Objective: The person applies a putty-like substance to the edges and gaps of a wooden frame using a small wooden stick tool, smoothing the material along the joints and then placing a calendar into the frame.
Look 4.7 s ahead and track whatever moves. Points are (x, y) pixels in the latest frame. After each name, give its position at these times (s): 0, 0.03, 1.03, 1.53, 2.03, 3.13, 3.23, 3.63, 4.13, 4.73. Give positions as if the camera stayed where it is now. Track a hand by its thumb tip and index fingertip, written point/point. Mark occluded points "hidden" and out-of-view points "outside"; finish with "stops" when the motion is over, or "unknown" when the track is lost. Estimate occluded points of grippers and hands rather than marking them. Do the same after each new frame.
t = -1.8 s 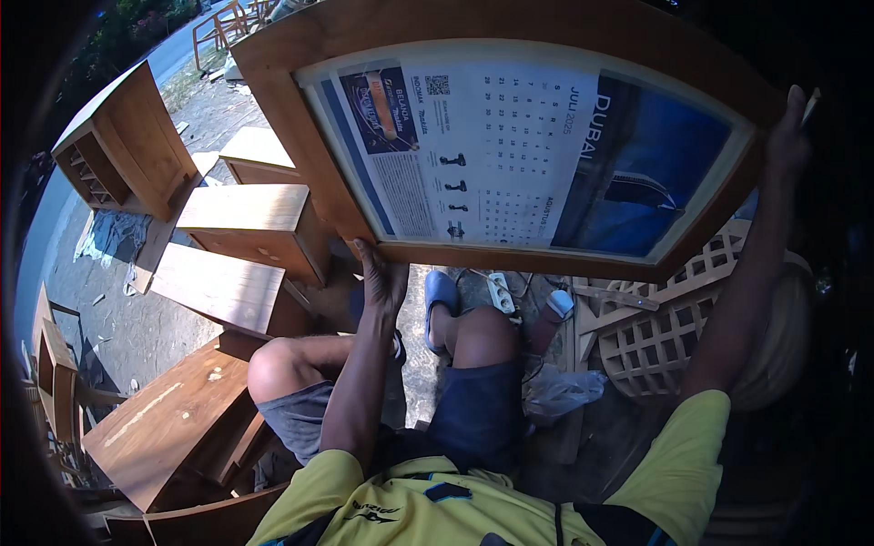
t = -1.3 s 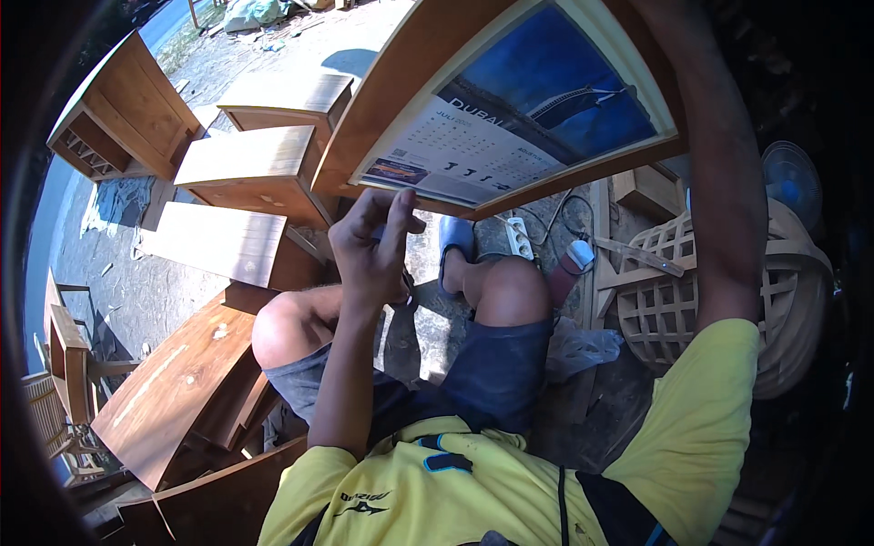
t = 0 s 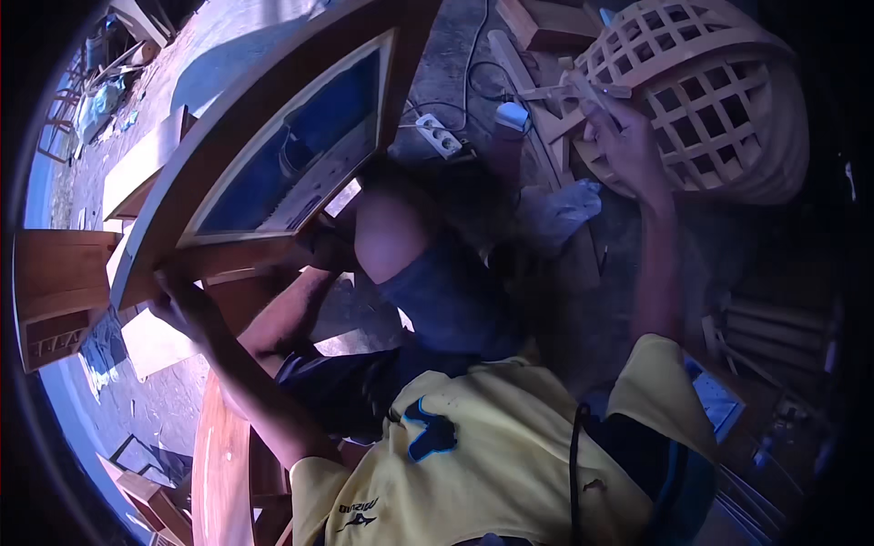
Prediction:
wooden frame with calendar-covered panel: (294, 157) (293, 152) (302, 152) (307, 151) (303, 151) (291, 186) (290, 187) stops
flat wooden putty stick: (595, 98) (582, 127) (518, 282) (538, 284) (532, 278) (211, 223) (211, 219) (209, 228) (202, 245) (213, 224)
left hand: (175, 244)/(178, 236) (160, 251)/(166, 241) (141, 252)/(145, 235) (144, 253)/(146, 235) (146, 249)/(151, 234) (239, 241)/(219, 229) stops
right hand: (605, 109)/(597, 85) (592, 147)/(588, 123) (526, 278)/(529, 276) (539, 286)/(536, 283) (545, 282)/(547, 284) (255, 206)/(195, 215) (245, 204)/(192, 210) (250, 213)/(193, 227) (241, 218)/(180, 233) (256, 206)/(196, 219)

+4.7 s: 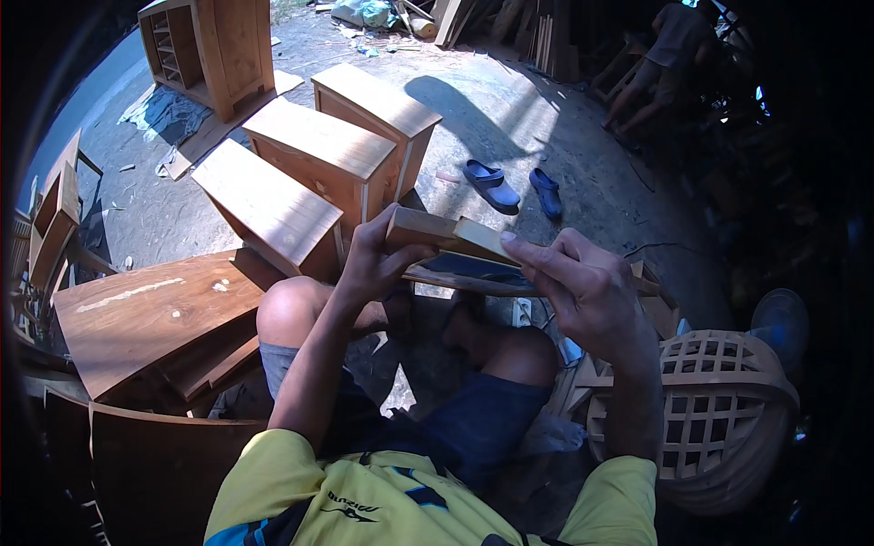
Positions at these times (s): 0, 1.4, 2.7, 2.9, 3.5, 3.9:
wooden frame with calendar-covered panel: (492, 265) (491, 268) (470, 230) (451, 221) (439, 224) (451, 225)
flat wooden putty stick: (511, 248) (518, 252) (597, 404) (505, 456) (480, 449) (498, 457)
left hand: (432, 253)/(425, 229) (428, 256)/(424, 233) (352, 153)/(350, 143) (324, 128)/(323, 127) (316, 138)/(298, 137) (331, 142)/(319, 131)
right hand: (538, 271)/(515, 238) (538, 280)/(518, 247) (597, 412)/(595, 403) (509, 461)/(507, 456) (487, 452)/(488, 456) (499, 462)/(496, 460)

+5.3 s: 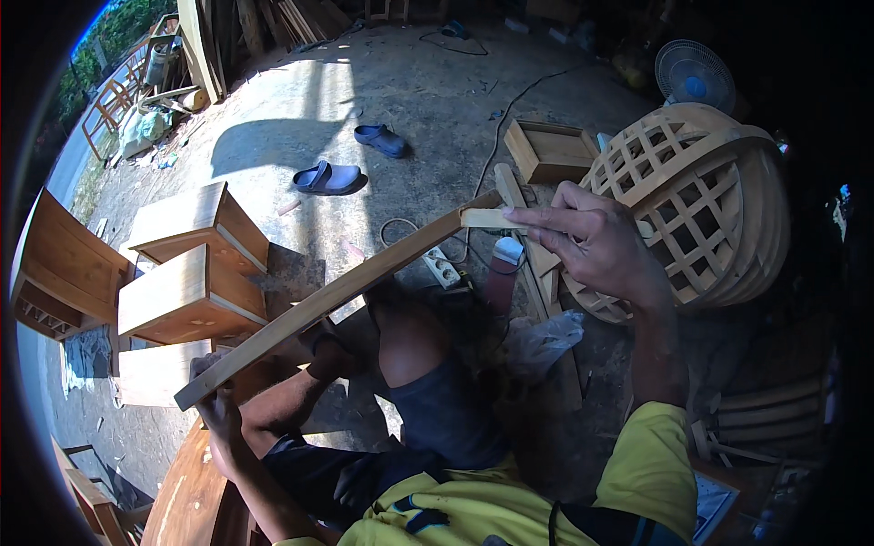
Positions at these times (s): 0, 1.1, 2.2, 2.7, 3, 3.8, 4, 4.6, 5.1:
wooden frame with calendar-covered panel: (335, 298) (330, 302) (338, 296) (327, 298) (319, 296) (321, 264) (304, 254) (299, 249) (292, 262)
flat wooden putty stick: (516, 220) (533, 206) (565, 195) (559, 194) (540, 200) (533, 180) (465, 202) (374, 197) (208, 239)
left hand: (223, 380)/(220, 360) (220, 379)/(221, 363) (222, 378)/(219, 359) (217, 375)/(215, 358) (212, 372)/(210, 357) (191, 333)/(177, 318) (178, 302)/(176, 298) (190, 251)/(199, 248) (210, 283)/(204, 271)
right hand: (540, 235)/(518, 212) (540, 216)/(511, 202) (556, 213)/(532, 197) (540, 212)/(519, 198) (527, 219)/(506, 205) (539, 203)/(521, 177) (471, 223)/(468, 188) (386, 210)/(373, 175) (220, 238)/(203, 229)

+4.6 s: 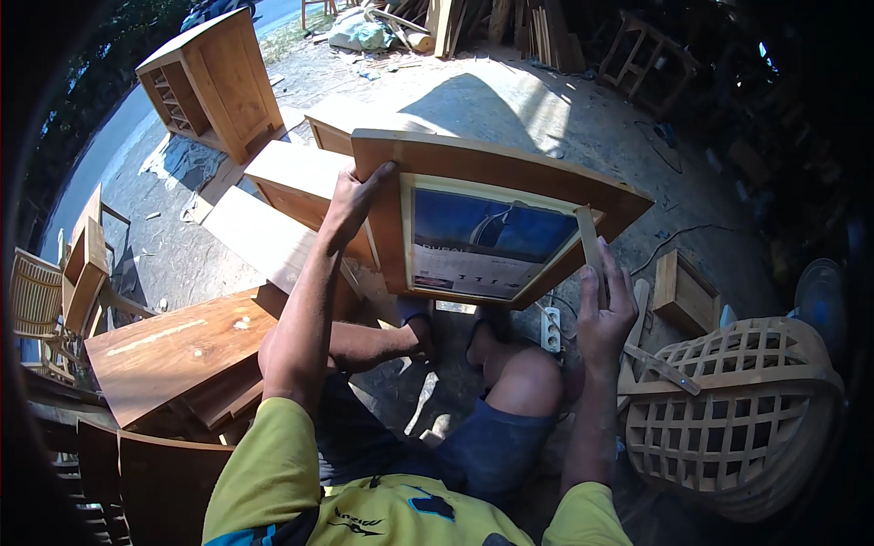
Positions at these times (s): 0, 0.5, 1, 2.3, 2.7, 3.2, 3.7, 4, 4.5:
wooden frame with calendar-covered panel: (485, 239) (479, 246) (478, 250) (482, 260) (482, 258) (478, 257) (477, 249) (477, 251) (483, 246)
flat wooden putty stick: (591, 253) (464, 180) (459, 177) (671, 242) (679, 258) (697, 260) (692, 247) (714, 257) (701, 258)
left hand: (392, 165)/(396, 167) (394, 204)/(392, 191) (395, 215)/(396, 201) (355, 212)/(345, 202) (350, 216)/(340, 209) (345, 215)/(336, 209) (341, 208)/(333, 199) (341, 207)/(330, 199) (350, 197)/(353, 193)
right hand: (591, 269)/(603, 237) (480, 189)/(464, 168) (471, 182)/(453, 172) (678, 258)/(667, 230) (677, 266)/(662, 242) (683, 268)/(671, 244) (676, 255)/(662, 233) (701, 264)/(691, 242) (702, 267)/(696, 244)

